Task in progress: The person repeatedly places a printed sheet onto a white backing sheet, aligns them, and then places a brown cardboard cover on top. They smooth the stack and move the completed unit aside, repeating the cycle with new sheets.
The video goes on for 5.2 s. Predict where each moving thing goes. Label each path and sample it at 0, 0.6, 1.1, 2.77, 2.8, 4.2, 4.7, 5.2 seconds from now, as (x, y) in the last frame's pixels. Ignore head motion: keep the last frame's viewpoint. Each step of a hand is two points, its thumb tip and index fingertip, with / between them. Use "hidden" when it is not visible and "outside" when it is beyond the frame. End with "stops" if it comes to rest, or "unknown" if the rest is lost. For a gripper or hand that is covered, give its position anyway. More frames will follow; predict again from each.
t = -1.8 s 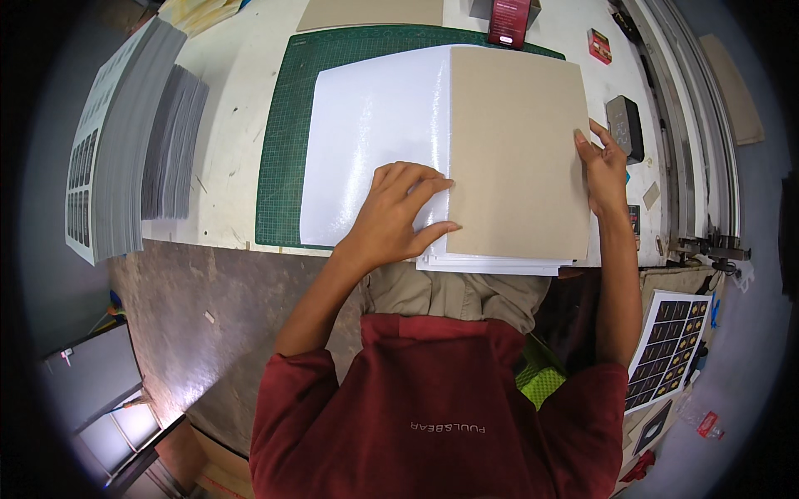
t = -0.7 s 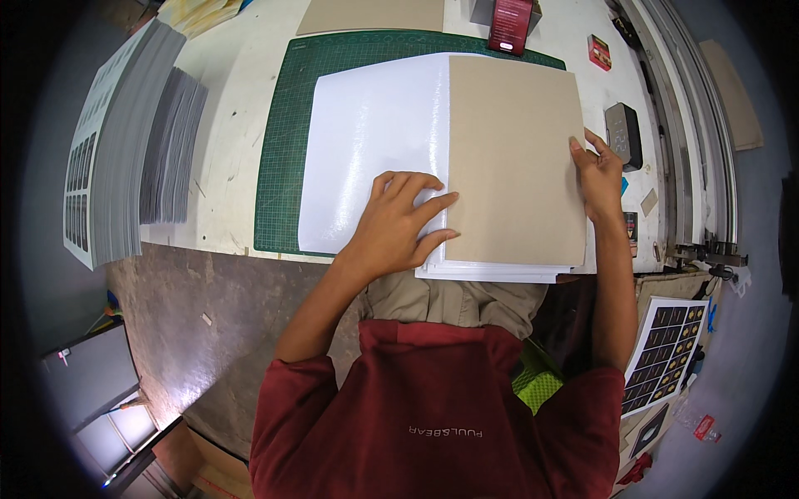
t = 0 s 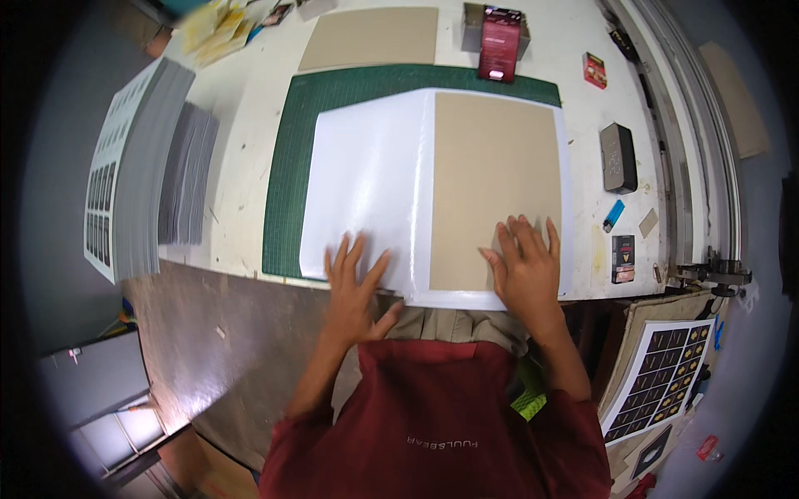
brown cardboard sheet: (494, 190) (519, 160) hidden hidden hidden hidden hidden hidden
black and gold printed sheet with white back: (416, 193) (467, 213) (496, 190) (478, 193) (478, 193) (478, 193) (478, 193) hidden
black and gold printed sheet with white back: (662, 374) (662, 374) (662, 374) (661, 404) (672, 407) (692, 133) (580, 187) (449, 168)
left hand: (396, 295)/(386, 249) (473, 217)/(442, 148) (501, 228)/(472, 154) (552, 231)/(576, 195) (560, 230)/(584, 195) (682, 144)/(673, 136) (217, 152)/(305, 51) (193, 153)/(259, 109)
right hand: (489, 252)/(504, 228) (586, 237)/(585, 222) (513, 289)/(531, 264) (662, 464)/(666, 464) (671, 465)/(674, 464) (708, 252)/(734, 218) unknown

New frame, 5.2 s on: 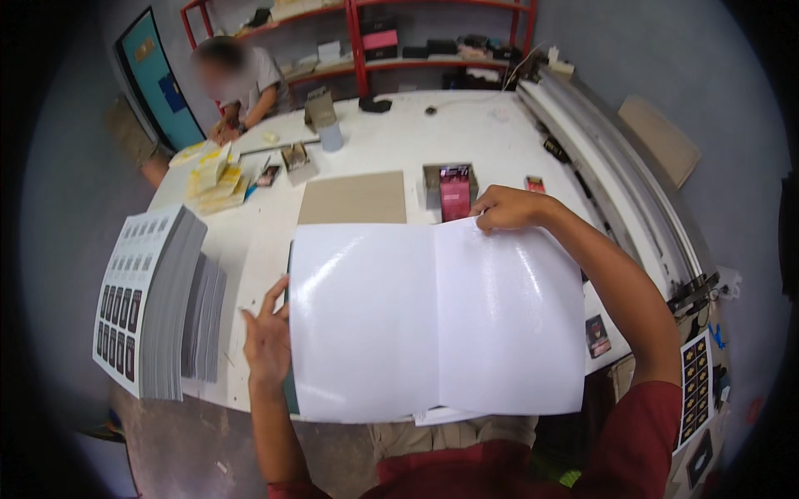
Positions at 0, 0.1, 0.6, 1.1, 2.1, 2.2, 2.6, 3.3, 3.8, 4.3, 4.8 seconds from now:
black and gold printed sheet with white back: (437, 318) (442, 325) (426, 336) stops
brown cardboard sheet: (355, 201) (355, 201) (355, 201) (337, 209) (355, 173) (402, 173) (543, 225) (488, 324) stops
left hand: (243, 310)/(287, 279) (293, 328)/(302, 300) (324, 368)/(303, 332) (356, 309)/(335, 241) (322, 390)/(296, 325) (329, 415)/(299, 349) (386, 405)/(363, 349) (439, 392)/(430, 354) (439, 395)/(431, 355) (442, 393)/(441, 355) (442, 393)/(441, 357)
right hand: (484, 225)/(478, 224) (487, 249)/(481, 245) (472, 265)/(461, 248) (412, 235)/(411, 221) (389, 163)/(385, 155) (425, 139)/(425, 132) (601, 213)/(594, 204) (548, 307)/(547, 295) (548, 309)/(546, 297) (547, 309)/(544, 297) (544, 311)/(541, 302)

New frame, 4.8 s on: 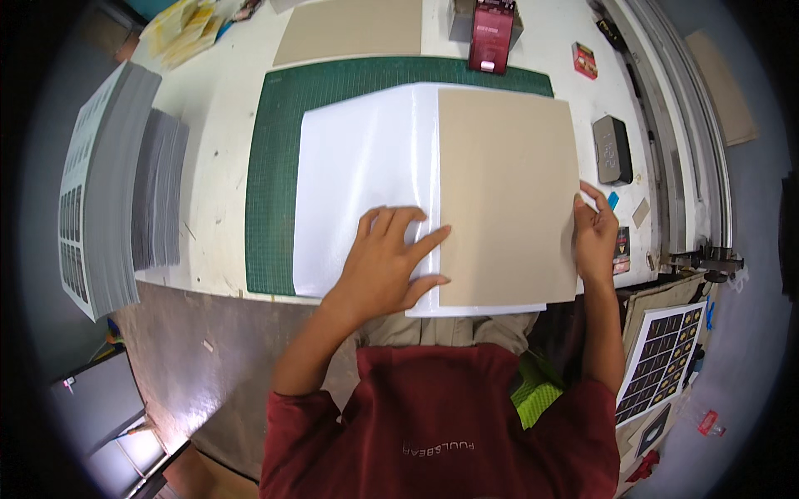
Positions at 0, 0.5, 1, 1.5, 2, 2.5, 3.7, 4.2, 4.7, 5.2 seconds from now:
black and gold printed sheet with white back: (422, 193) (422, 193) (409, 201) (496, 198) (492, 200) (499, 195) stops
black and gold printed sheet with white back: (659, 362) (659, 362) (659, 362) (659, 362) (659, 362) (659, 362) (706, 370) (767, 210) (706, 156) (669, 108)
left hand: (441, 278)/(447, 229) (438, 285)/(439, 232) (333, 293)/(259, 300) (502, 236)/(470, 158) (557, 185)/(530, 119) (571, 254)/(572, 216) (576, 272)/(606, 230) (693, 196)/(695, 169) (695, 161)/(684, 154) (659, 85)/(644, 68)
right hand: (577, 199)/(574, 185) (516, 253)/(525, 225) (507, 262)/(519, 235) (646, 272)/(652, 252) (516, 298)/(525, 272) (557, 312)/(572, 293) (712, 410)/(713, 405) (775, 270)/(775, 275) (745, 212)/(741, 225) (716, 219)/(727, 206)

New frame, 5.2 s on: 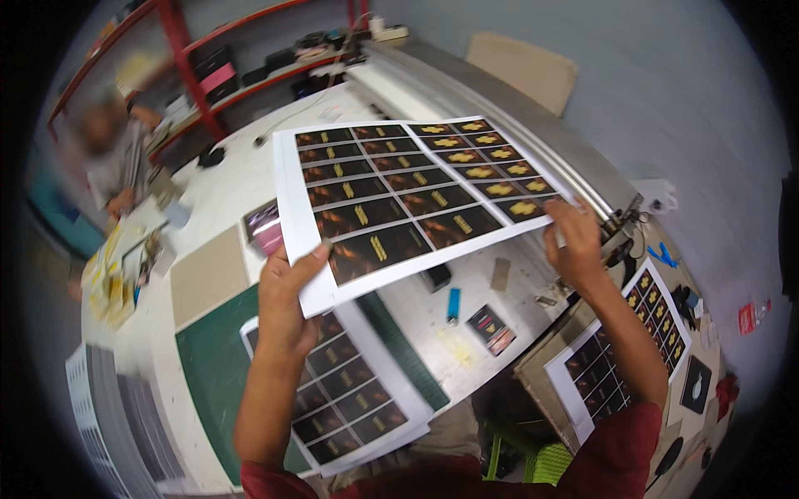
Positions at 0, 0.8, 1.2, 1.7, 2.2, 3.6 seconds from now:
black and gold printed sheet with white back: (412, 197) (299, 387) (301, 397) stops
brown cardboard sheet: (207, 274) (207, 274) (207, 274) (203, 275) (171, 243) (328, 382)
left hand: (318, 247)/(318, 228) (180, 398)/(159, 367) (217, 406)/(196, 385) (241, 482)/(219, 469) (240, 468)/(214, 449) (324, 447)/(293, 421)
right hand: (556, 226)/(551, 205) (290, 284)/(287, 275) (244, 303)/(242, 282) (225, 294)/(218, 272) (196, 214)/(191, 208) (407, 337)/(405, 334)

